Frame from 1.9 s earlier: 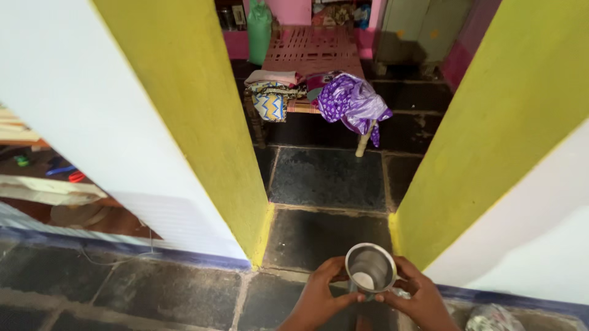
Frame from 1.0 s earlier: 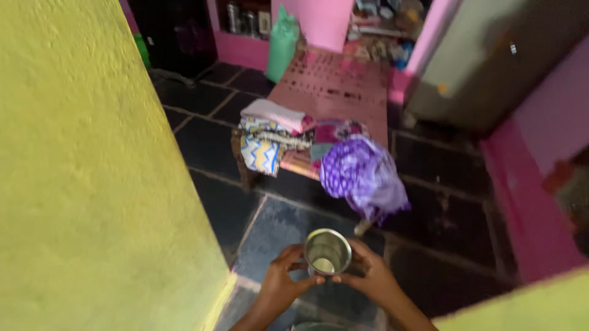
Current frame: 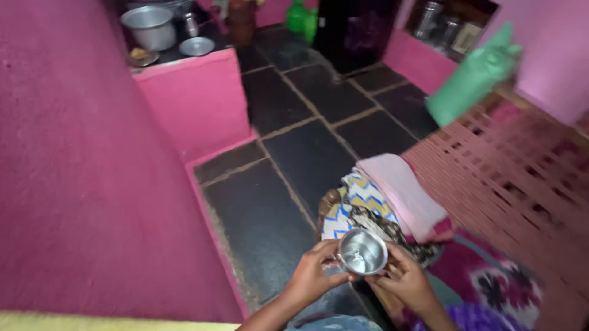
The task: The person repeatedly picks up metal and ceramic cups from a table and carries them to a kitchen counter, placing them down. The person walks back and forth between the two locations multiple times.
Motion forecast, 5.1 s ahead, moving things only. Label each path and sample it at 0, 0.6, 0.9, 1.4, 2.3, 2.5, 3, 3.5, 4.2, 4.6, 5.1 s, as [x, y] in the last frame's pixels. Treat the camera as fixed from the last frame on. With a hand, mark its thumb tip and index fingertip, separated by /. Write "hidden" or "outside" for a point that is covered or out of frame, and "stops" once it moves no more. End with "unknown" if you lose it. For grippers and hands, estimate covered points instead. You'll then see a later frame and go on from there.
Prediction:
steel tumbler with wide rim: [362, 253] [226, 150] [209, 98] [181, 28] [126, 7] [125, 13] [99, 14] [93, 5] outside hidden hidden
left hand: [353, 277]/[347, 242] [225, 171]/[221, 151] [210, 117]/[204, 102] [185, 48]/[179, 37] [132, 34]/[126, 25] [115, 36]/[109, 29] [89, 25]/[82, 29] [93, 14]/[85, 16] [123, 43]/[104, 46] [192, 70]/[177, 77] [220, 114]/[219, 127]
right hand: [371, 278]/[377, 242] [254, 179]/[257, 155] [234, 128]/[234, 111] [202, 59]/[202, 47] [145, 36]/[148, 24] [139, 34]/[143, 25] [115, 37]/[111, 28] [111, 27]/[102, 12] [116, 36]/[96, 31] [169, 71]/[149, 75] [174, 120]/[157, 128]

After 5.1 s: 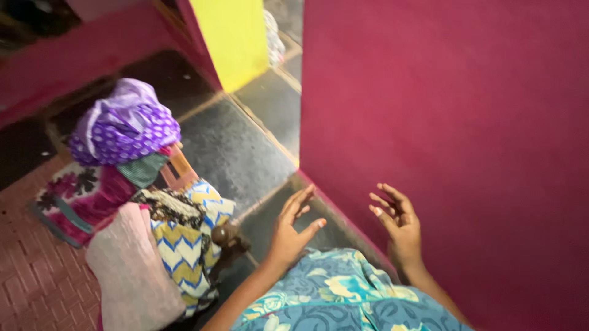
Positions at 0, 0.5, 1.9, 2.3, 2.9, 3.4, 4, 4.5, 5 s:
left hand: [322, 221]/[311, 185] [273, 128]/[254, 103] outside outside outside outside outside outside outside
right hand: [378, 209]/[385, 186] [310, 110]/[307, 95] outside outside outside outside outside outside outside

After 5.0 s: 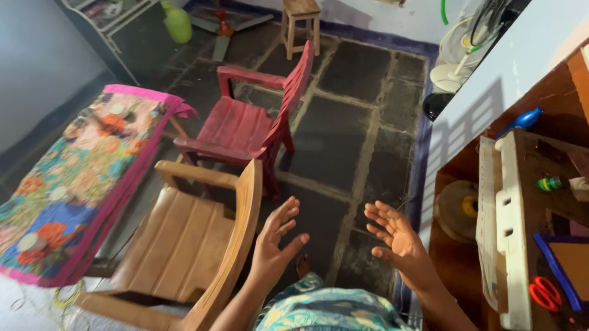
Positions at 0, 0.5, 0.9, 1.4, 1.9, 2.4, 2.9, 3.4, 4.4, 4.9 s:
left hand: [307, 238]/[292, 199] [338, 114]/[329, 86] [363, 43]/[350, 20] outside outside outside outside outside outside/[46, 4] [70, 50]/[57, 66]
right hand: [373, 249]/[377, 204] [398, 128]/[403, 108] [422, 50]/[421, 39] outside outside outside outside outside outside [46, 40]/[23, 52]

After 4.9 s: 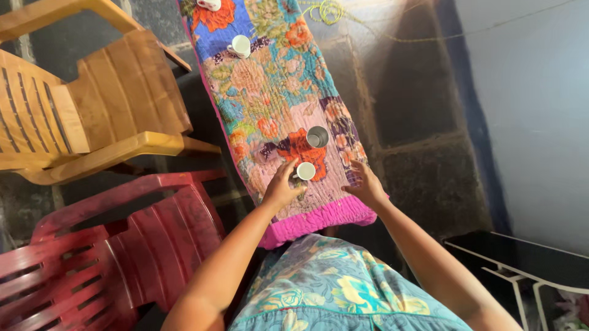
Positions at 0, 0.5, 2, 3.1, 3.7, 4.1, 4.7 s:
tall steel tumbler with thin rim: [317, 138] [296, 145] [258, 287] outside outside outside outside
left hand: [305, 189]/[295, 157] [297, 174]/[287, 142] [289, 232]/[267, 194] outside outside outside outside
right hand: [342, 189]/[352, 159] [311, 171]/[317, 138] [306, 219]/[300, 177] outside outside outside outside

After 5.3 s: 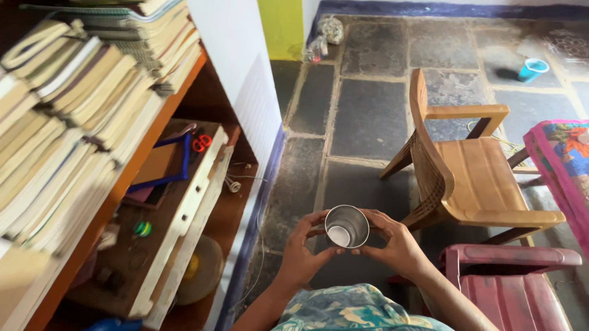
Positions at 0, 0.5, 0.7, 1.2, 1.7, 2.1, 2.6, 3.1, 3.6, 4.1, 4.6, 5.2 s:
tall steel tumbler with thin rim: [345, 228] [344, 145] [351, 119] [362, 56] [347, 15] outside outside outside outside outside [126, 34] [80, 92]
left hand: [343, 250]/[330, 212] [340, 156]/[332, 131] [346, 129]/[342, 107] [360, 65]/[355, 49] [346, 23]/[339, 11] outside outside outside outside outside [136, 29]/[122, 35] [92, 87]/[78, 97]
right hand: [356, 251]/[352, 211] [352, 164]/[356, 138] [356, 139]/[362, 116] [366, 72]/[368, 57] [351, 26]/[351, 15] [332, 5]/outside outside outside outside [158, 7]/[143, 9] [138, 41]/[120, 47] [95, 97]/[75, 106]

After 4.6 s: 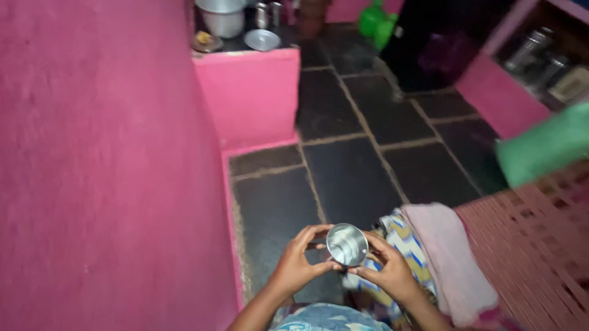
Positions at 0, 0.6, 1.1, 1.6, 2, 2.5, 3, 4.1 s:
tall steel tumbler with thin rim: [346, 246] [257, 117] [267, 58] [251, 26] [220, 16] [196, 26] [190, 24] [187, 18]
left hand: [339, 268]/[333, 230] [254, 130]/[244, 107] [266, 69]/[256, 49] [249, 33]/[242, 19] [219, 22]/[210, 8] [201, 28]/[187, 22] [197, 23]/[177, 18] [189, 13]/[175, 17]
right hand: [352, 273]/[355, 233] [265, 138]/[264, 116] [274, 78]/[273, 57] [258, 46]/[257, 31] [228, 35]/[229, 21] [206, 39]/[200, 32] [205, 32]/[195, 29] [200, 12]/[195, 9]

